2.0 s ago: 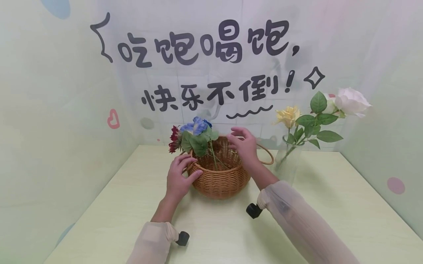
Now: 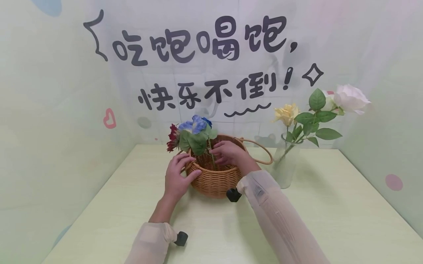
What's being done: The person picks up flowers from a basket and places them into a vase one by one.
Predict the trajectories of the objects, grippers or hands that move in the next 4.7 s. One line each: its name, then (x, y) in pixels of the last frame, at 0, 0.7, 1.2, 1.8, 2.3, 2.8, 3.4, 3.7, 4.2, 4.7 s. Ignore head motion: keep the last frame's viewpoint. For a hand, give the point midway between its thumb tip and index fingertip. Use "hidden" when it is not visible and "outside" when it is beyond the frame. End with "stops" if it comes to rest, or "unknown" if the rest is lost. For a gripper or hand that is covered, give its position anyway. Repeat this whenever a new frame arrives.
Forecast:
blue rose: (207, 123) (208, 126) (209, 127) (211, 128) (211, 126) (211, 122) (212, 112) (220, 106) (232, 100) (237, 96)
right hand: (206, 149) (204, 153) (204, 154) (203, 153) (203, 151) (203, 149) (204, 143) (209, 139) (212, 134) (214, 133)

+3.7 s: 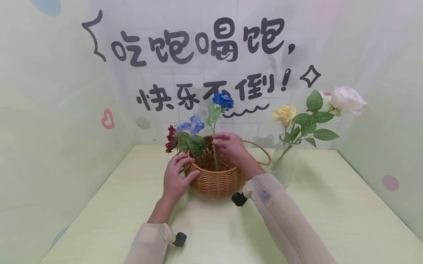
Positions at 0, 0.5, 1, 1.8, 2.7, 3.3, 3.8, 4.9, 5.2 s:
blue rose: (219, 106) (230, 101) (235, 97) (270, 86) (323, 75) (349, 68) (366, 70) (367, 112) (367, 117)
right hand: (207, 139) (211, 135) (213, 133) (236, 124) (271, 112) (291, 106) (303, 103) (303, 125) (305, 128)

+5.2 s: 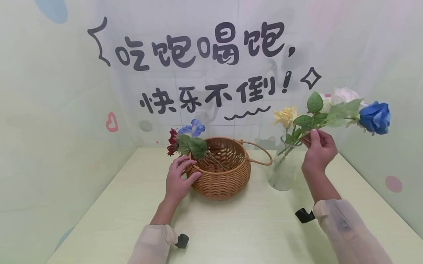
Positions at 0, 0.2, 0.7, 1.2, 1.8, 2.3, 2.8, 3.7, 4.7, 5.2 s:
blue rose: (367, 118) (364, 122) (356, 127) (350, 124) (344, 122) (346, 125) stops
right hand: (306, 129) (304, 131) (301, 135) (297, 135) (295, 137) (296, 140) (294, 146) (264, 148) (235, 139) (226, 132)

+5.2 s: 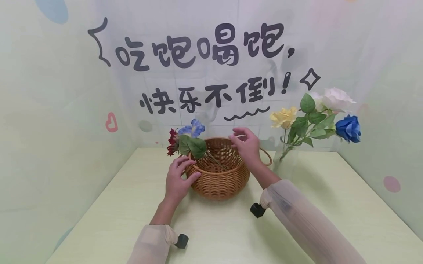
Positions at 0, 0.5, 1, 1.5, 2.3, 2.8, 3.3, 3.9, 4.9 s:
blue-purple iris: (193, 129) (193, 129) (193, 129) (193, 129) (193, 129) (194, 129) (198, 129) (206, 121) (216, 110)
right hand: (225, 133) (215, 132) (206, 138) (205, 143) (204, 147) (204, 147) (205, 151) (207, 147) (209, 138)

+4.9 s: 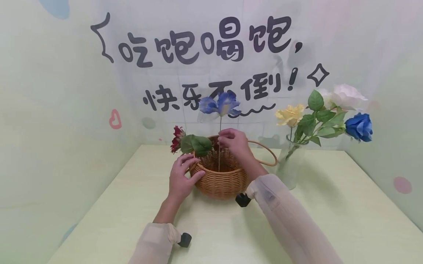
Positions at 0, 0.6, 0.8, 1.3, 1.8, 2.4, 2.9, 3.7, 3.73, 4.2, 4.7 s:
blue-purple iris: (220, 107) (239, 101) (244, 98) (271, 91) (296, 85) (323, 76) (338, 76) (358, 69) (358, 69) (353, 73) (346, 90)
right hand: (213, 136) (223, 130) (226, 128) (243, 121) (263, 115) (284, 109) (300, 110) (316, 102) (317, 101) (314, 105) (309, 119)

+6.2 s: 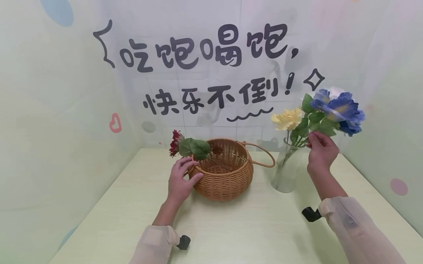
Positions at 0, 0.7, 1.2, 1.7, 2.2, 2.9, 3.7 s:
blue-purple iris: (336, 109) (333, 116) (332, 119) stops
right hand: (304, 132) (300, 138) (298, 141) (298, 144) (293, 149) (273, 150) (246, 145)

